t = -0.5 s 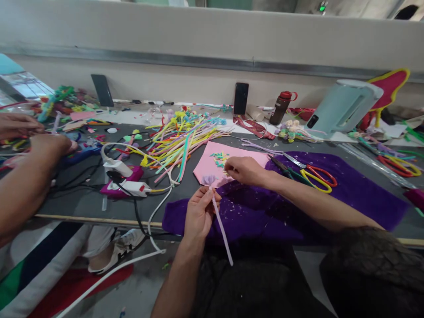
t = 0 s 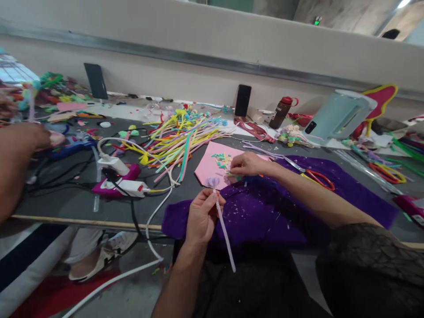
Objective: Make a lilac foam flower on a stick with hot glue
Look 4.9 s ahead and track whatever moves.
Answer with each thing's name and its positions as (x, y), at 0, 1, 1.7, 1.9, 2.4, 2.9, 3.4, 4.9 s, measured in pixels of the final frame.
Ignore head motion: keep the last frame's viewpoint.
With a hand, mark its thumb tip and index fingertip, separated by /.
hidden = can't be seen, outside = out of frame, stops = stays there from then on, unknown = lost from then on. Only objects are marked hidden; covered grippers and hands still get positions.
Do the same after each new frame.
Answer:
lilac flower on a stem: (219, 212) (223, 214) (224, 212) (224, 211) (237, 206) (257, 203) (256, 199) (240, 179)
blue hot glue gun: hidden hidden (256, 171) (283, 159) (300, 162) (305, 196) (293, 193) (288, 190)
left hand: (217, 194)/(216, 196) (221, 195)/(219, 196) (223, 195)/(220, 195) (224, 194)/(221, 194) (237, 188)/(231, 187) (259, 184)/(253, 185) (261, 184)/(257, 180) (248, 163)/(246, 165)
right hand: (232, 171)/(234, 172) (245, 182)/(240, 181) (261, 179)/(263, 174) (283, 167)/(272, 164) (299, 175)/(283, 168) (306, 219)/(287, 207) (287, 211)/(284, 206) (285, 205)/(285, 201)

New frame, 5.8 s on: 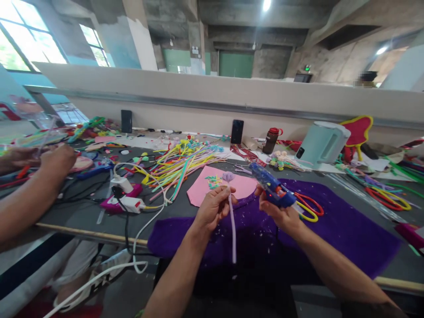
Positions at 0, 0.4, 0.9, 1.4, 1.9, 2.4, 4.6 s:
lilac flower on a stem: (231, 207) (227, 210) (227, 206) (230, 213) (230, 212) (240, 216) (226, 211)
blue hot glue gun: (273, 186) (247, 190) (244, 185) (255, 179) (257, 180) (256, 179) (249, 187)
left hand: (231, 189)/(235, 192) (227, 194)/(229, 190) (225, 192)/(226, 192) (231, 195)/(232, 198) (232, 196)/(233, 199) (241, 202)/(242, 204) (225, 195)/(229, 196)
right hand: (262, 202)/(260, 194) (247, 200)/(251, 192) (246, 194)/(247, 187) (254, 188)/(247, 187) (260, 182)/(249, 184) (255, 182)/(247, 182) (249, 189)/(247, 187)

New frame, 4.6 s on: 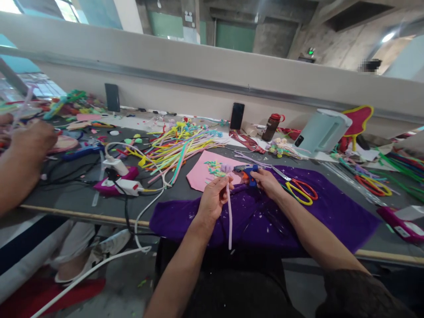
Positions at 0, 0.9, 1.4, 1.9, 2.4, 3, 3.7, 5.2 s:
lilac flower on a stem: (229, 194) (245, 202) (248, 199) (250, 200) (250, 201) (252, 198) (249, 198) (253, 202)
left hand: (228, 179)/(231, 180) (250, 185)/(246, 190) (252, 188)/(250, 191) (251, 192)/(243, 180) (249, 189)/(239, 174) (243, 188)/(239, 183) (251, 192)/(249, 196) (254, 196)/(251, 199)
right hand: (250, 174)/(248, 172) (252, 186)/(249, 187) (252, 184)/(254, 184) (250, 186)/(252, 189) (248, 189)/(250, 192) (254, 186)/(254, 188) (254, 183)/(252, 186) (252, 186)/(254, 190)

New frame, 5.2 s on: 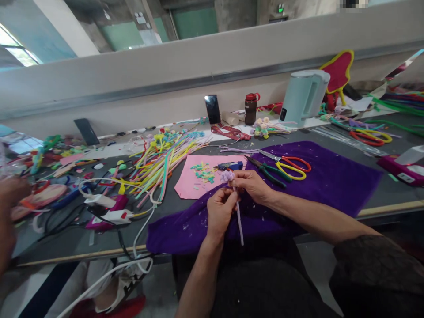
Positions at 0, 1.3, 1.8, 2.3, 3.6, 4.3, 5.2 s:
lilac flower on a stem: (237, 199) (233, 201) (234, 203) (216, 197) (223, 208) (221, 184) (211, 173)
scissors with red and yellow handles: (285, 164) (285, 164) (285, 164) (285, 164) hidden (247, 153) (233, 187)
left hand: (237, 193)/(236, 196) (225, 190)/(225, 192) (226, 192)/(226, 192) (207, 186)/(206, 188) (215, 193)/(219, 191) (210, 173)/(213, 170) (217, 180)/(220, 179)
right hand: (231, 184)/(235, 187) (226, 193)/(235, 196) (226, 196)/(235, 199) (233, 214)/(237, 215) unknown

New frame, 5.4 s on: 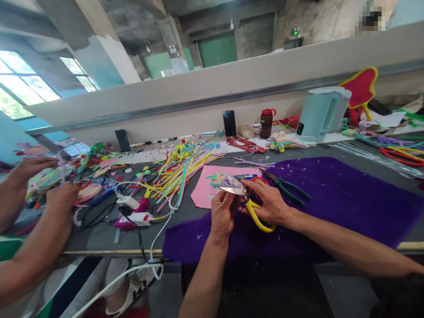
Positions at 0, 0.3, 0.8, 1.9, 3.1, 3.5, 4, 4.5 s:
scissors with red and yellow handles: (249, 199) (249, 197) (249, 197) (253, 190) (247, 199) stops
right hand: (244, 210)/(241, 182) (244, 210)/(241, 184) (245, 208)/(241, 184) (247, 200)/(244, 182) (244, 210)/(241, 186) (244, 210)/(241, 187) (246, 208)/(241, 187) (248, 206)/(241, 186)

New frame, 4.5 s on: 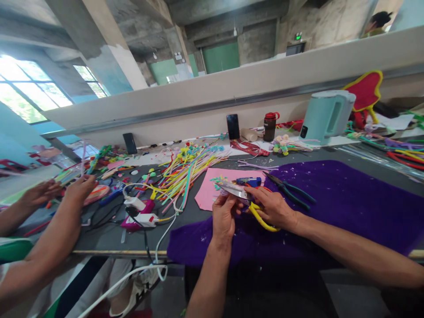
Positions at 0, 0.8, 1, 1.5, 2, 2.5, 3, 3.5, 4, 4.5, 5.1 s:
lilac flower on a stem: (226, 186) (241, 201) (239, 198) (232, 193) (231, 193) (231, 193) (240, 201) (236, 199) stops
scissors with red and yellow handles: (252, 201) (258, 193) (255, 197) (251, 199) (252, 200) (251, 200) (258, 192) (252, 200) stops
right hand: (252, 209)/(245, 189) (253, 201)/(250, 183) (252, 206)/(248, 187) (251, 208)/(246, 187) (252, 209)/(246, 188) (254, 206)/(246, 188) (255, 201)/(251, 183) (255, 208)/(248, 188) stops

